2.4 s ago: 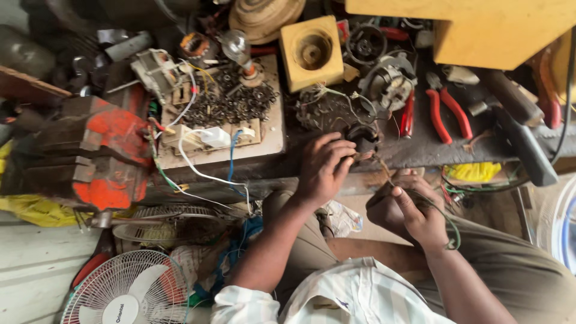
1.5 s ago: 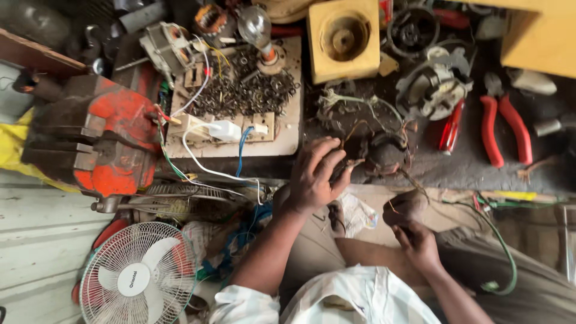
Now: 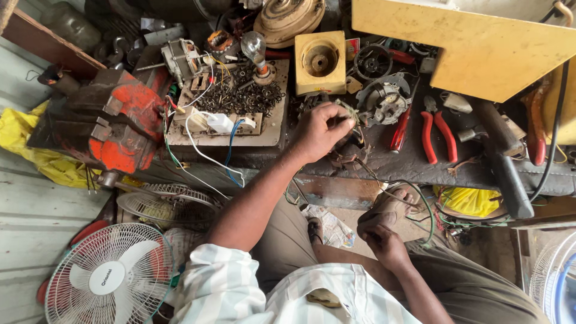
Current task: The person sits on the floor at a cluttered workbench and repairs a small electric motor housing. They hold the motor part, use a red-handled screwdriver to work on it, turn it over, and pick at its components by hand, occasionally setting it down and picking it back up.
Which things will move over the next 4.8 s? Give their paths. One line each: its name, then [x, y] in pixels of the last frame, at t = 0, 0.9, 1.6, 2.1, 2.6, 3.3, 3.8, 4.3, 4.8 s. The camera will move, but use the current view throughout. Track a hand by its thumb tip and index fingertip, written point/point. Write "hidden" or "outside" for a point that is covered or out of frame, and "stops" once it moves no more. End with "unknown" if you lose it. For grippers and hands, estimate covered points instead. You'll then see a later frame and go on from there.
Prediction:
motor stator with wires: [347, 146] [361, 150] [367, 148] [375, 149] [375, 152] [371, 151] [366, 152] [362, 152] [359, 154]
left hand: [351, 123]/[348, 120] [375, 129]/[371, 125] [364, 142]/[346, 125] [377, 141]/[358, 99] [373, 139]/[364, 100] [363, 137]/[348, 99] [374, 129]/[366, 119] [346, 104]/[338, 101] [336, 107]/[331, 110]
right hand: [361, 232]/[361, 224] [380, 145]/[388, 117] [395, 139]/[400, 123] [393, 138]/[400, 122] [388, 142]/[394, 128] [384, 142]/[387, 132] [385, 138]/[387, 134] [374, 141]/[378, 136] [377, 147]/[383, 142]

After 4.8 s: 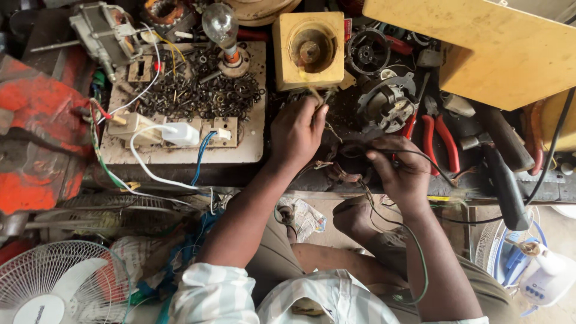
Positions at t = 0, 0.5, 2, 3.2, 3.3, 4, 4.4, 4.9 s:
left hand: [326, 105]/[318, 108] [302, 107]/[307, 107] [209, 128]/[196, 120] [291, 199]/[290, 174] [296, 227]/[300, 203] outside outside outside
right hand: [370, 153]/[377, 148] [408, 143]/[413, 138] [402, 129]/[413, 120] [394, 136]/[408, 120] [395, 136]/[407, 120] [393, 137]/[406, 119] [386, 138]/[403, 120] [388, 135]/[403, 117]

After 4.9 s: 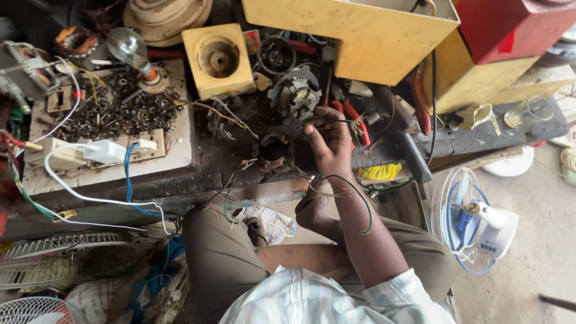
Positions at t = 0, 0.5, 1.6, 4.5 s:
left hand: [322, 313]/[343, 275] [330, 322]/[350, 276] [243, 241]/[239, 193] unknown

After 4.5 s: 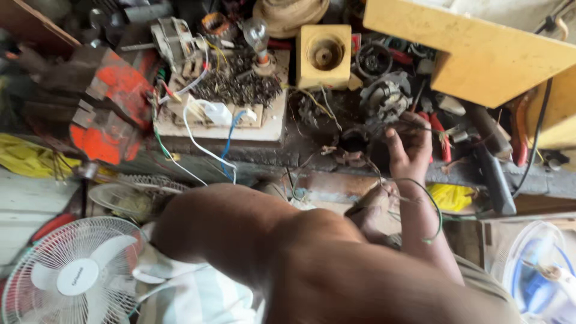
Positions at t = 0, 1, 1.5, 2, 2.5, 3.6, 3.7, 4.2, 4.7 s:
right hand: [389, 131]/[404, 117] [389, 145]/[397, 134] [385, 149]/[388, 145] [387, 147]/[390, 143] [390, 152]/[403, 143] [391, 141]/[403, 129] [391, 139]/[403, 128] [390, 132]/[398, 121] [391, 131]/[399, 118]

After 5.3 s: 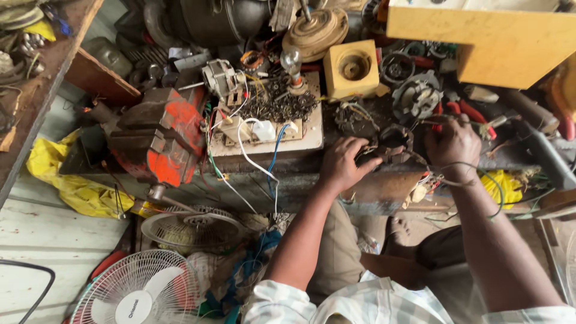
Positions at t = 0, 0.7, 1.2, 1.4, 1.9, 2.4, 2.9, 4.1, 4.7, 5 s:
left hand: [379, 160]/[366, 143] [373, 165]/[356, 146] [372, 180]/[354, 159] [373, 185]/[356, 165] [367, 170]/[357, 151] [368, 157]/[360, 145] [371, 160]/[360, 143] [376, 170]/[363, 153] stops
right hand: [426, 128]/[436, 120] [415, 145]/[420, 132] [417, 164]/[416, 153] [419, 173]/[418, 163] [434, 156]/[433, 150] [439, 134]/[443, 130] [419, 140]/[428, 131] [418, 152]/[424, 139] stops

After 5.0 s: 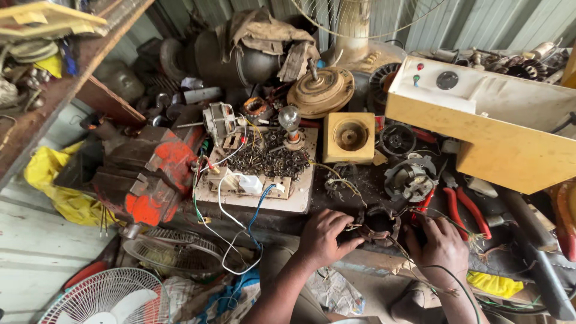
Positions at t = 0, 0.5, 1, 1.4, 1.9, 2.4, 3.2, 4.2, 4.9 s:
motor stator with wires: [379, 223] [379, 223] [379, 223] [381, 217] [361, 155] [350, 128] [354, 133] stops
metal motor end bracket: [341, 183] [341, 183] [341, 183] [341, 183] [341, 183] [341, 183] [341, 183] [374, 214] [389, 234]
left hand: [361, 240]/[349, 219] [351, 240]/[339, 219] [367, 242]/[383, 191] [365, 239]/[376, 200] [353, 182]/[346, 135] [344, 146]/[343, 105] [343, 152]/[351, 107] [345, 221]/[350, 220] [387, 264]/[375, 216]
right hand: [408, 229]/[418, 217] [406, 231]/[415, 217] [399, 225]/[409, 209] [398, 223]/[408, 208] [396, 225]/[406, 210] [396, 223]/[406, 209] [397, 225]/[406, 211] [406, 222]/[415, 211] [429, 241]/[449, 226]

